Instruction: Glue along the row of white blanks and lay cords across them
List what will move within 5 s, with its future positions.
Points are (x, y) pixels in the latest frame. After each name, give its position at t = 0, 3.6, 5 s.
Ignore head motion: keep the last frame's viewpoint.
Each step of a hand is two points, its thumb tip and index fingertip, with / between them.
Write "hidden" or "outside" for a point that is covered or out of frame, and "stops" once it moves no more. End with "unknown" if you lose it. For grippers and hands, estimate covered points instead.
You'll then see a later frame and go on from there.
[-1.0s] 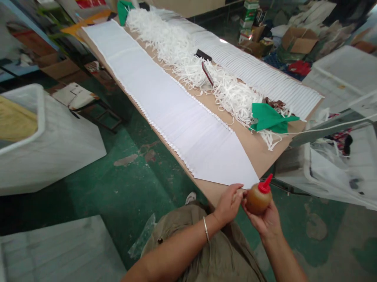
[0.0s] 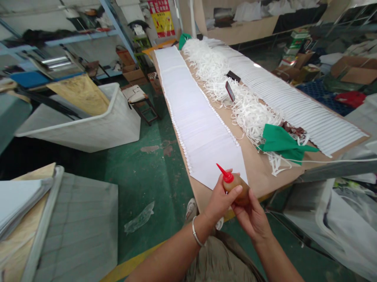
amber glue bottle with red nozzle: (235, 187) (224, 250) (249, 181)
left hand: (241, 188)/(234, 172) outside (226, 193)/(232, 182)
right hand: (249, 189)/(242, 182) (230, 249)/(219, 232) (254, 182)/(260, 181)

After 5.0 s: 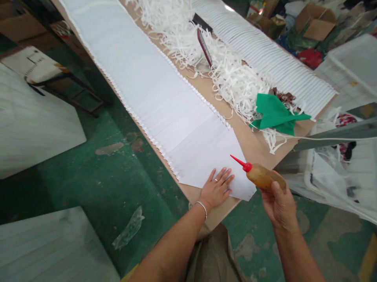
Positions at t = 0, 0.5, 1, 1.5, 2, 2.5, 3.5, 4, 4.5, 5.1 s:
amber glue bottle with red nozzle: (263, 178) (261, 160) (259, 153) (260, 143) (258, 138) (254, 137) (249, 143) (239, 155) (223, 169) (214, 181)
right hand: (273, 181)/(274, 173) (264, 166)/(275, 153) (267, 153)/(269, 146) (264, 144)/(272, 136) (259, 139)/(269, 135) (255, 136)/(264, 134) (249, 144)/(259, 138) (238, 157)/(248, 149) (222, 175)/(234, 161) (216, 191)/(220, 177)

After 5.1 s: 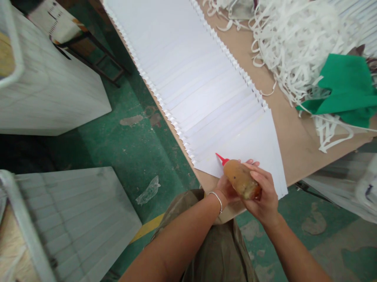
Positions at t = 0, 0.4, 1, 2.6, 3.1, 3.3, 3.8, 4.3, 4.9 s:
amber glue bottle with red nozzle: (240, 178) (307, 131) (298, 123) (228, 170) (309, 155) (310, 149) (301, 121) (296, 114) (280, 125)
right hand: (239, 189)/(253, 176) (315, 131)/(321, 131) (301, 121)/(317, 121) (226, 179)/(241, 161) (323, 160)/(326, 146) (336, 153)/(328, 142) (309, 116)/(321, 117) (300, 108)/(317, 109) (281, 123)/(298, 121)

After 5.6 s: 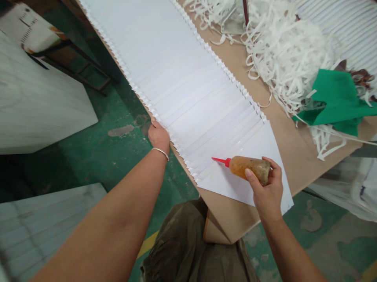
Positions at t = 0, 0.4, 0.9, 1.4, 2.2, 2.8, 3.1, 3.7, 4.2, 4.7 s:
amber glue bottle with red nozzle: (249, 168) (231, 181) (296, 134) (290, 123) (257, 151) (229, 170) (277, 145) (286, 116) (268, 133) (240, 152)
right hand: (247, 171)/(265, 159) (228, 189)/(247, 170) (300, 134)/(316, 131) (293, 119)/(309, 119) (256, 154)/(273, 143) (226, 177)/(243, 159) (265, 152)/(300, 136) (289, 112)/(305, 112) (269, 132)/(285, 126) (238, 156)/(256, 142)

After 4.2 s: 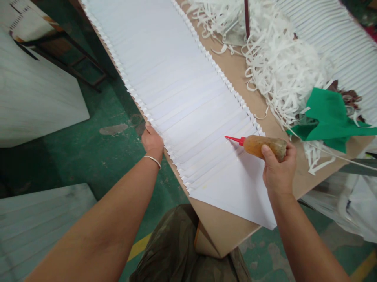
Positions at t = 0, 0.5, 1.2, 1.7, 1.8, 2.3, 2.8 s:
amber glue bottle with red nozzle: (263, 147) (236, 165) (275, 148) (276, 124) (275, 124) (256, 139) (224, 159)
right hand: (264, 147)/(280, 141) (233, 170)/(252, 156) (268, 153)/(297, 143) (280, 119)/(293, 121) (278, 120)/(292, 121) (257, 139)/(273, 132) (222, 163)/(240, 149)

